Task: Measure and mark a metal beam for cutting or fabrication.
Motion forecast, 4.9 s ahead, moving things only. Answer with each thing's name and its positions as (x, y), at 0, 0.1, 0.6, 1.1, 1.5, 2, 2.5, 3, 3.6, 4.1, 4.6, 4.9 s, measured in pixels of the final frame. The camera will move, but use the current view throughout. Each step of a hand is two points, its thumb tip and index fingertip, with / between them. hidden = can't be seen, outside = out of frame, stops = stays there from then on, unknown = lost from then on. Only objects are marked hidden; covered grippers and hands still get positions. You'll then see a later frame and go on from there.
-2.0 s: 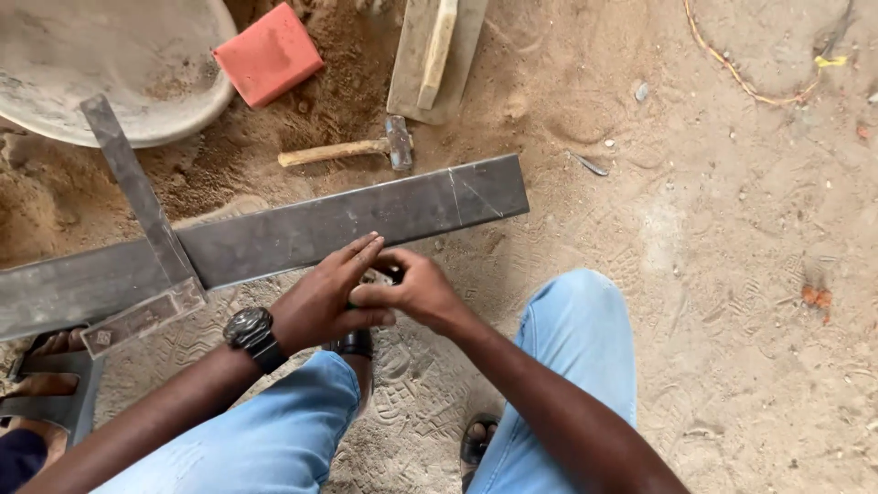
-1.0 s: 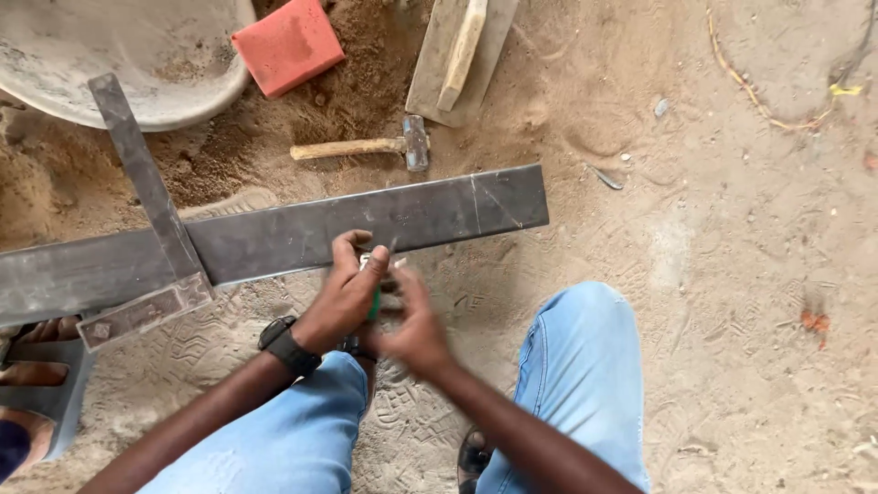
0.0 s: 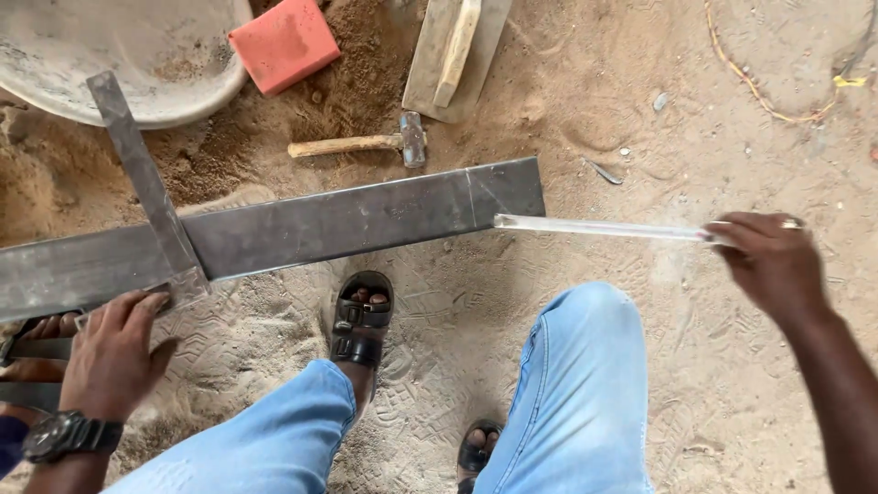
metal try square: (159, 213) (161, 211) (322, 208) (466, 124) (458, 125) (455, 126) (455, 130) (451, 130) stops
white and green tape measure: (727, 236) (733, 243) (702, 261) (707, 209) (690, 195) (675, 188) (666, 181) (662, 180) stops
left hand: (181, 346)/(159, 294) (170, 329)/(150, 287) (289, 310)/(290, 285) (431, 235)/(432, 208) (428, 236)/(429, 208) (425, 236)/(426, 209) (422, 236)/(424, 209) (412, 245)/(420, 210) (411, 250)/(417, 210) stops
right hand: (708, 251)/(704, 235) (727, 254)/(725, 239) (701, 272)/(693, 253) (706, 223)/(695, 205) (689, 210)/(679, 195) (671, 200)/(662, 185) (663, 189)/(655, 180) (657, 188)/(648, 180) stops

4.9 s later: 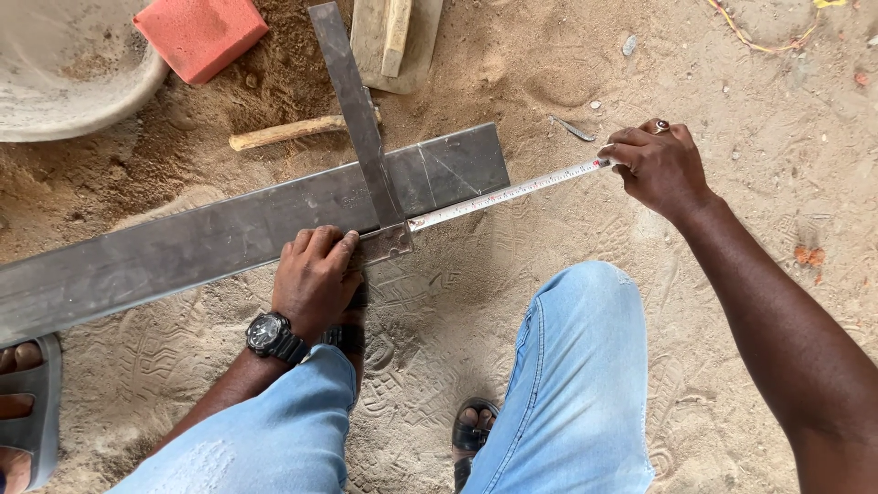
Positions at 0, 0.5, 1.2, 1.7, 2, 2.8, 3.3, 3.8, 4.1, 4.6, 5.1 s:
white and green tape measure: (619, 161) (621, 161) (631, 165) (596, 257) (589, 259) stops
thin white chalk stick: hidden hidden hidden hidden hidden (400, 166) (419, 186) (425, 227) (458, 235) (429, 207) (433, 215)
right hand: (616, 167)/(605, 157) (617, 167)/(607, 158) (623, 176)/(613, 163) (593, 257)/(596, 242) (568, 178)/(564, 147) (407, 172)/(404, 165) (429, 192)/(424, 182) (431, 239)/(432, 238) (452, 241)/(455, 236) (433, 205)/(440, 159) (436, 219)/(439, 172)

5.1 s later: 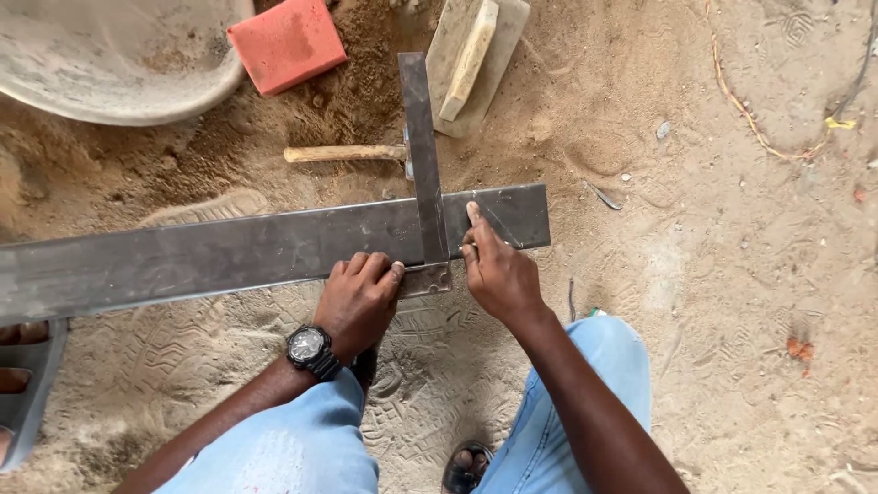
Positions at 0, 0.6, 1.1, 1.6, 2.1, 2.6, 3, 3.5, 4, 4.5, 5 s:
metal try square: (428, 189) (401, 27) (457, 233) (474, 251) (461, 261) (462, 260) (465, 263) stops
thin white chalk stick: (466, 247) (583, 282) (573, 180) (521, 164) (480, 185) (464, 200) (460, 210) (457, 211) (455, 214) stops
left hand: (392, 288)/(399, 266) (334, 107)/(334, 80) (430, 201)/(416, 190) (429, 219)/(434, 210) (429, 220)/(431, 213) (426, 216)/(426, 212) (425, 216)/(428, 215) stops
right hand: (468, 251)/(479, 209) (582, 286)/(579, 290) (581, 182)/(581, 182) (528, 166)/(526, 160) (489, 184)/(482, 181) (469, 195)/(466, 194) (463, 205)/(462, 205) (461, 208)/(461, 208) (459, 213)/(458, 211) stops

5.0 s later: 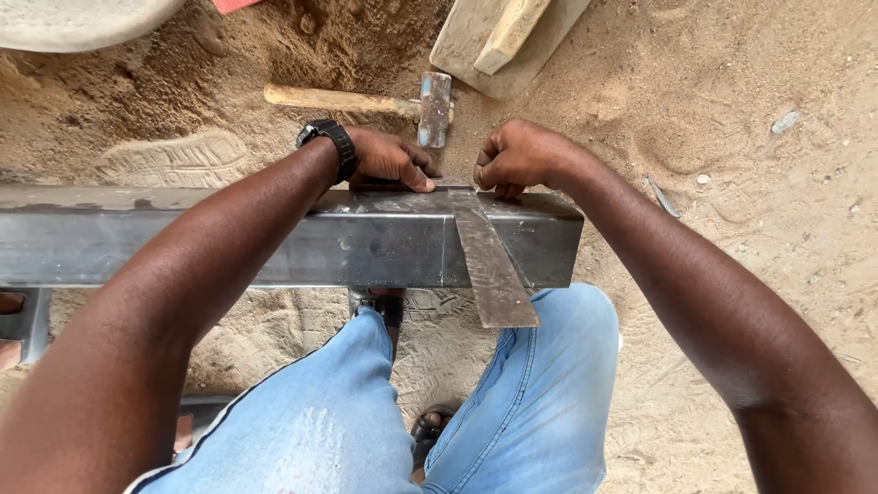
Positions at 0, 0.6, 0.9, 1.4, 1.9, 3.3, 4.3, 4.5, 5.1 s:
metal try square: (483, 248) (485, 249) (483, 249) (484, 240) (485, 44) (494, 35) (473, 237) (463, 235) (455, 239)
thin white chalk stick: (476, 187) (477, 190) (481, 198) (549, 157) (750, 331) (624, 234) hidden hidden (428, 294)
left hand: (435, 190)/(440, 174) (435, 191)/(440, 174) (434, 193)/(440, 176) (434, 186)/(440, 172) (417, 114)/(423, 120) (409, 194)/(410, 142) (380, 302)/(395, 287) (376, 301)/(383, 292) (315, 253)/(324, 219)
right hand: (481, 183)/(483, 181) (481, 187)/(485, 183) (486, 199)/(487, 197) (566, 151)/(563, 154) (761, 345)/(762, 334) (637, 242)/(639, 221) (421, 304)/(418, 296) (403, 282)/(409, 269) (399, 295)/(410, 283)

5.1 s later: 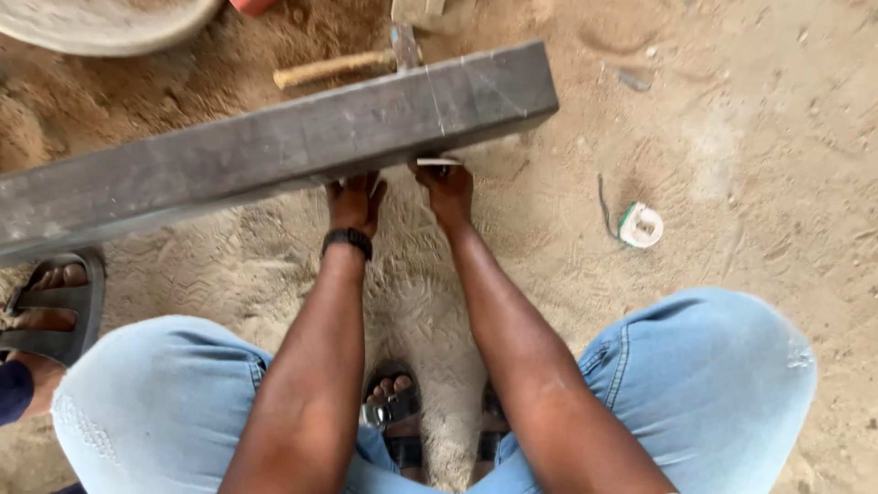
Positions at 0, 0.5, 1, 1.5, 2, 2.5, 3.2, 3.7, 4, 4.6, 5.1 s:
metal try square: (439, 98) (436, 104) (421, 99) (427, 108) (424, 108) (425, 102) stops
thin white chalk stick: (436, 162) hidden hidden hidden hidden (459, 152) (448, 150) (441, 144) (441, 138) stops
left hand: (345, 172)/(349, 156) (349, 157)/(347, 139) (335, 147)/(350, 132) (374, 152)/(348, 143) (386, 154)/(345, 143) (385, 150)/(349, 140) (382, 153)/(347, 145) stops
right hand: (412, 162)/(420, 161) (416, 147)/(427, 153) (409, 145)/(419, 149) (411, 141)/(423, 146) (412, 143)/(426, 148) (456, 162)/(460, 142) (450, 154)/(453, 146) (443, 148)/(448, 142) (442, 142)/(446, 138) stops

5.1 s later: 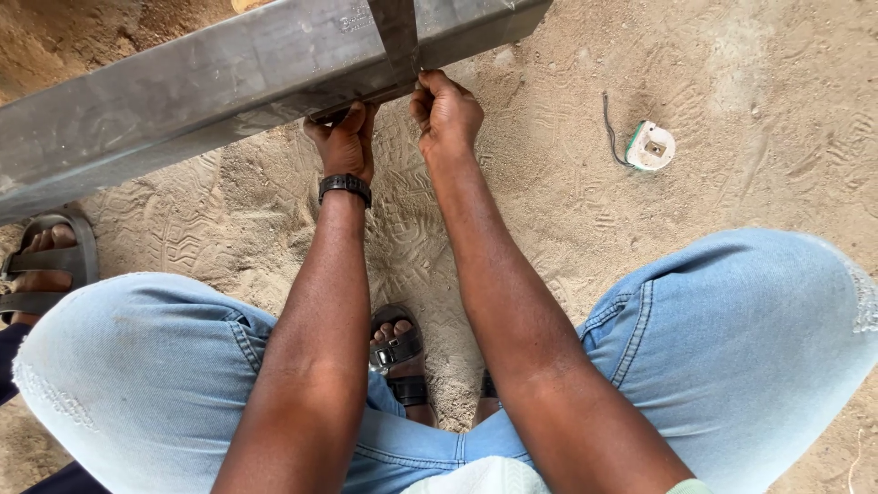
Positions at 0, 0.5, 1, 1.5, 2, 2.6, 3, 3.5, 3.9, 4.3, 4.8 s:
metal try square: (397, 30) (399, 29) (395, 31) (388, 29) (388, 28) (394, 33) (390, 31) (389, 20) (382, 19) stops
thin white chalk stick: (420, 71) (421, 60) (417, 56) (413, 47) (418, 91) (416, 81) (410, 65) (413, 61) (404, 58) (396, 44) (398, 44)
right hand: (424, 72)/(426, 74) (424, 63)/(429, 68) (422, 55)/(424, 61) (418, 51)/(423, 59) (428, 92)/(426, 86) (421, 84)/(419, 82) (414, 64)/(416, 70) (426, 59)/(420, 67) (410, 57)/(410, 62) (397, 46)/(402, 52) (389, 47)/(399, 46)

